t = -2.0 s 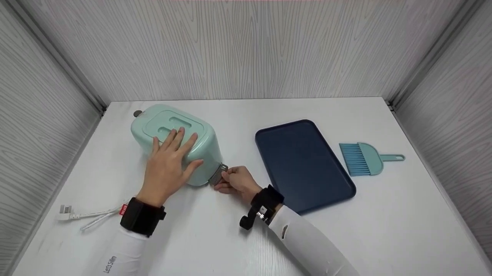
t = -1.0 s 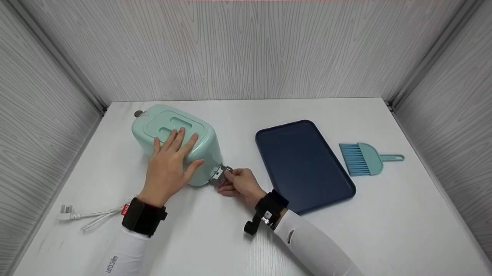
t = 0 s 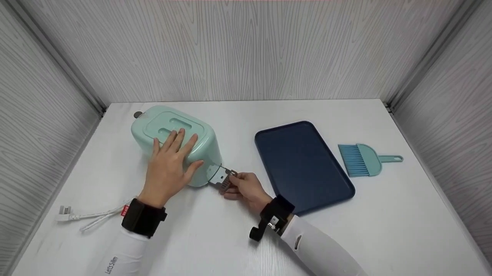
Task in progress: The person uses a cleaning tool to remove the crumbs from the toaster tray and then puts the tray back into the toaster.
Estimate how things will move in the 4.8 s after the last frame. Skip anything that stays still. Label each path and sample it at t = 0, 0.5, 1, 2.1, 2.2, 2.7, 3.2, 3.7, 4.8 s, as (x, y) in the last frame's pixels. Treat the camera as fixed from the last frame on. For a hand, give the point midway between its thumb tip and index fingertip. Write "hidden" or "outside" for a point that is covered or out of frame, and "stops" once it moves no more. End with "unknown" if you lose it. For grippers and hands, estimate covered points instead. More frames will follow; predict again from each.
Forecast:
metal crumb tray with gray handle: (221, 178) (223, 178) (225, 180) (228, 181) (229, 182) (230, 183) (231, 183) (232, 184) (235, 186)
right hand: (225, 175) (228, 177) (232, 179) (238, 182) (239, 182) (242, 184) (244, 186) (246, 187) (251, 192)

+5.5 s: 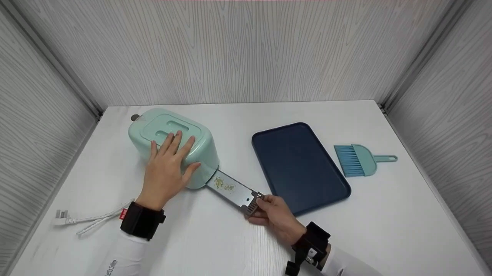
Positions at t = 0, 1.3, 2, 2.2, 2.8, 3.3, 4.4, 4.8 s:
metal crumb tray with gray handle: (234, 192) (243, 193) (260, 184) (264, 183) (277, 174) (278, 170) (270, 165) (268, 165)
left hand: (194, 147) (194, 146) (201, 150) (210, 156) (242, 176) (250, 172) (264, 169) (261, 169)
right hand: (252, 197) (264, 200) (279, 194) (283, 193) (294, 187) (291, 184) (283, 179) (280, 180)

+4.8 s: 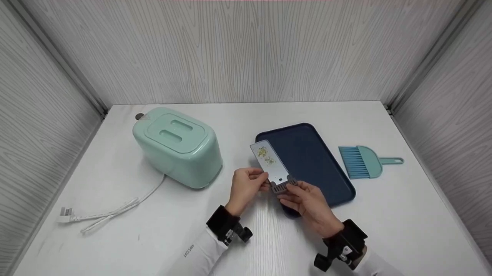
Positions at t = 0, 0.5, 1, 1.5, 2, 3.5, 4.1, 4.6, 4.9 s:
metal crumb tray with gray handle: (272, 166) (271, 166) (276, 170) (278, 168) (283, 165) (287, 163) stops
left hand: (264, 170) (263, 172) (266, 175) (269, 174) (275, 178) stops
right hand: (284, 181) (282, 180) (285, 179) (287, 177) (290, 174) (316, 163) (361, 146) (377, 141) (376, 144)

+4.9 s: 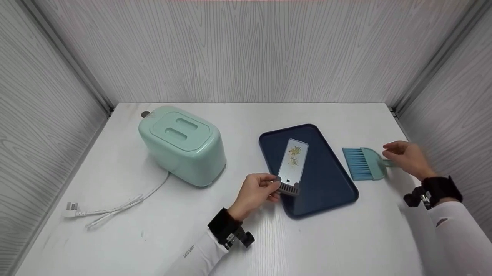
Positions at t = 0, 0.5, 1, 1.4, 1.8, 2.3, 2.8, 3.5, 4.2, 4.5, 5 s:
right hand: (380, 146) (383, 155) (382, 160) (382, 162) (383, 161) (386, 161) (391, 161) (393, 150) (400, 140) (399, 138) (379, 140)

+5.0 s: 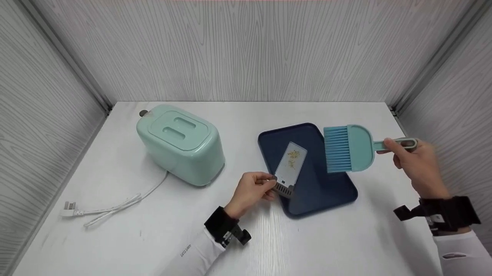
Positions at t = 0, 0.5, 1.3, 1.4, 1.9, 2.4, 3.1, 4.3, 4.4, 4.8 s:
metal crumb tray with gray handle: (289, 169) (289, 170) (287, 176) (287, 176) (283, 192) (283, 192) (282, 189) (287, 174) stops
right hand: (379, 141) (355, 142) (325, 144) (324, 144) (317, 143) (316, 144) (319, 142) (330, 139) stops

